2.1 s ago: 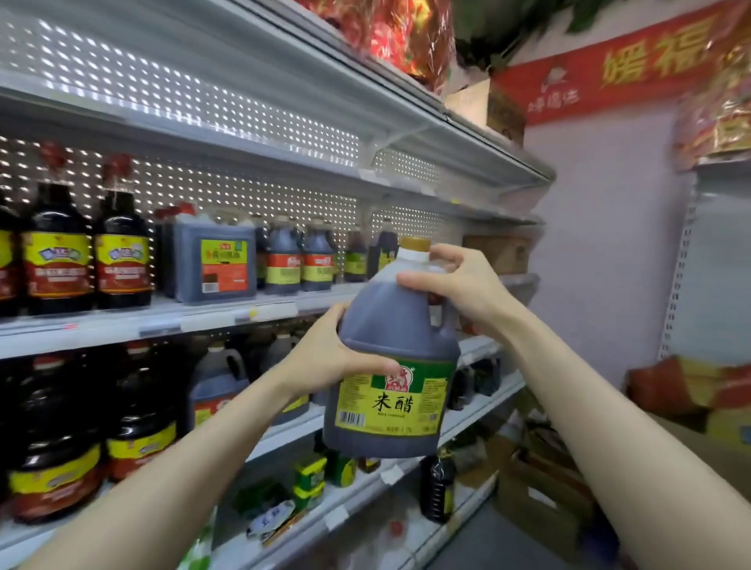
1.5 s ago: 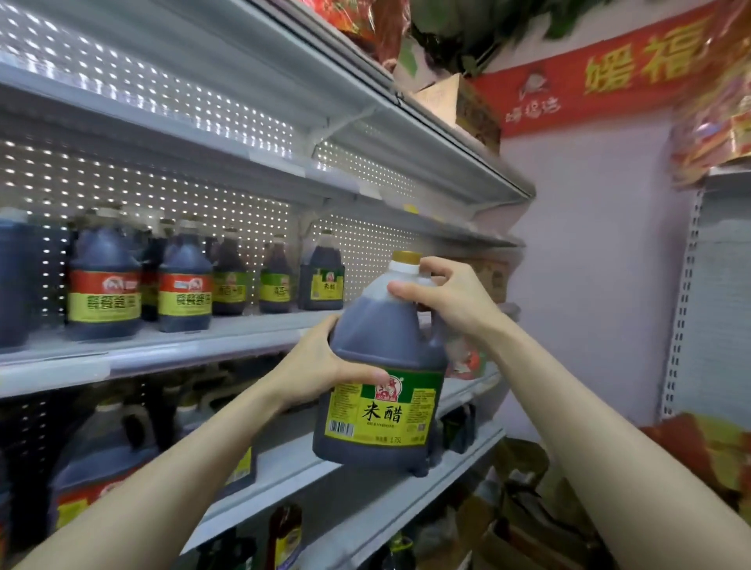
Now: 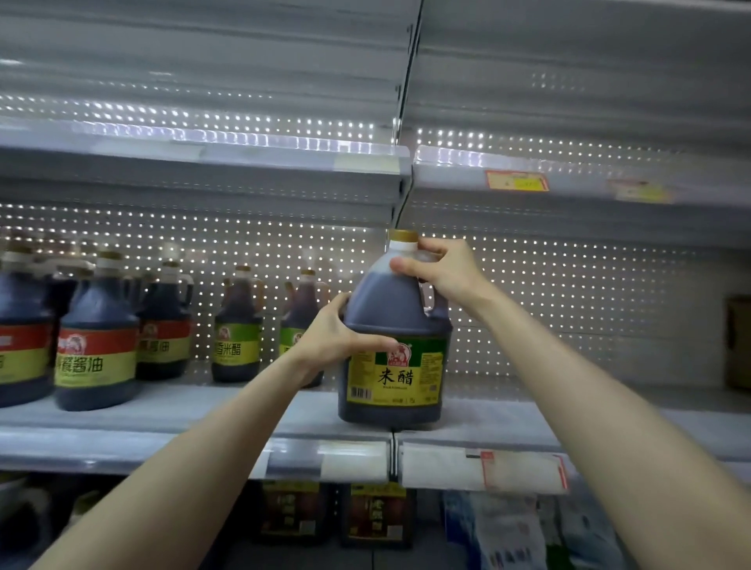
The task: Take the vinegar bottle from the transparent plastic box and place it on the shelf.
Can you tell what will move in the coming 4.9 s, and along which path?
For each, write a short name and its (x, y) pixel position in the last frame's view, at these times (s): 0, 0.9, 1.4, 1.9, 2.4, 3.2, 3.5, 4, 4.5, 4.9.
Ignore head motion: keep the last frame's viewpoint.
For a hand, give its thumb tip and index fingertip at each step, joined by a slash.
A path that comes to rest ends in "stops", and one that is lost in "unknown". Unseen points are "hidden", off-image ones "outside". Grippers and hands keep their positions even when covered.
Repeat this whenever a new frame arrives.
left hand: (395, 346)/(369, 303) (385, 355)/(370, 337) (386, 362)/(368, 339) (385, 364)/(368, 340) (385, 364)/(370, 342) (361, 325)/(336, 302) (257, 337)/(240, 304) unknown
right hand: (392, 265)/(395, 250) (419, 333)/(433, 315) (419, 348)/(406, 353) (418, 349)/(406, 355) (415, 344)/(407, 354) (430, 307)/(453, 286) (344, 300)/(361, 282) outside unknown

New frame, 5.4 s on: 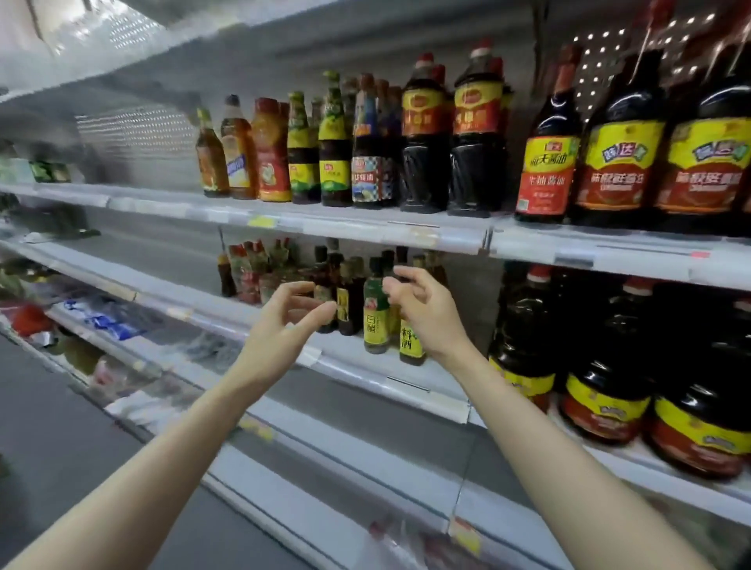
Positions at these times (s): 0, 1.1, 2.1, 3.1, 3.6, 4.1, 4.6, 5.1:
small vinegar bottle with light green label: outside outside outside (398, 431) (624, 268) hidden hidden hidden
left hand: (333, 299)/(321, 280) outside/(311, 569) outside (354, 455)/(396, 397) (620, 364)/(636, 213) unknown
right hand: (383, 278)/(387, 267) outside outside (397, 365)/(394, 392) (684, 91)/(658, 84) unknown

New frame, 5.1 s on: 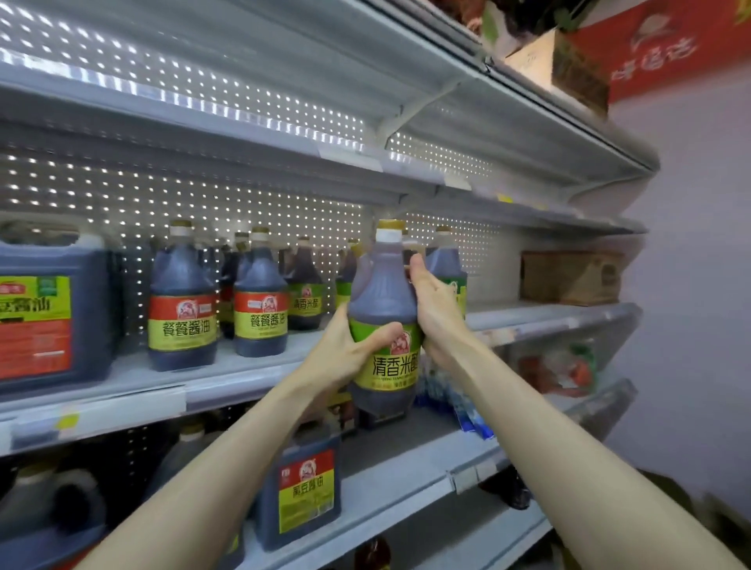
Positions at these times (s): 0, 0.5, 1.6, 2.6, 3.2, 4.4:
small vinegar bottle with light green label: (385, 326) (412, 285) (390, 291) (393, 291) (393, 291) (401, 290)
left hand: (399, 326)/(375, 297) (426, 287)/(397, 271) (397, 289)/(380, 285) (389, 295)/(378, 289) (388, 301)/(374, 293) (389, 284)/(362, 273)
right hand: (410, 257)/(387, 273) (423, 240)/(404, 249) (395, 257)/(380, 264) (401, 287)/(391, 283) (401, 288)/(391, 284) (411, 273)/(407, 260)

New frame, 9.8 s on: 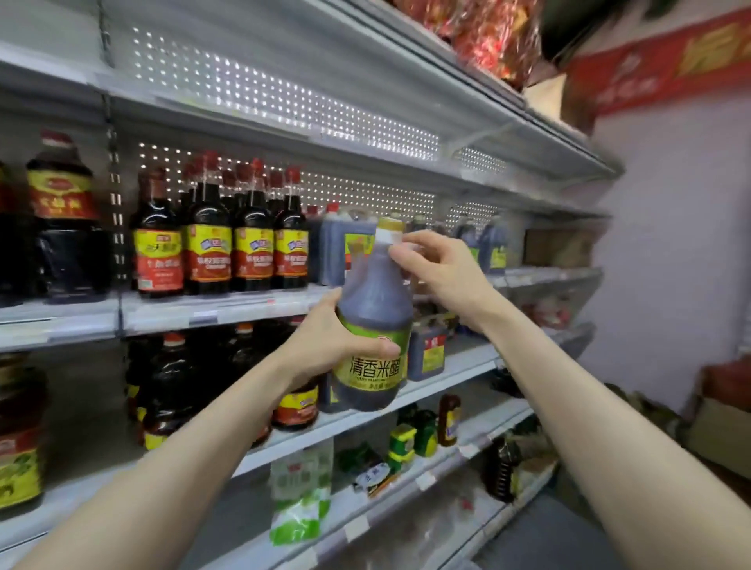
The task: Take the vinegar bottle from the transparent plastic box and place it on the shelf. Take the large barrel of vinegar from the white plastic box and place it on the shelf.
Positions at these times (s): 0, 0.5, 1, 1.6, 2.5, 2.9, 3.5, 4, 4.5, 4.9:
small vinegar bottle with light green label: (374, 322) (529, 289) (531, 258) (488, 242) (457, 247) (457, 248) (460, 248) (460, 247) (469, 246) (469, 246)
left hand: (398, 355)/(385, 303) (547, 308)/(527, 274) (542, 271)/(524, 248) (492, 252)/(473, 237) (458, 252)/(444, 241) (451, 249)/(445, 245) (453, 251)/(448, 244) (452, 252)/(449, 247) (462, 250)/(446, 245) (485, 269)/(475, 263)
right hand: (393, 249)/(390, 252) (545, 259)/(528, 263) (538, 240)/(527, 243) (489, 228)/(480, 230) (454, 230)/(443, 237) (455, 243)/(442, 244) (455, 247)/(446, 248) (456, 247)/(446, 248) (467, 244)/(458, 243) (488, 261)/(482, 261)

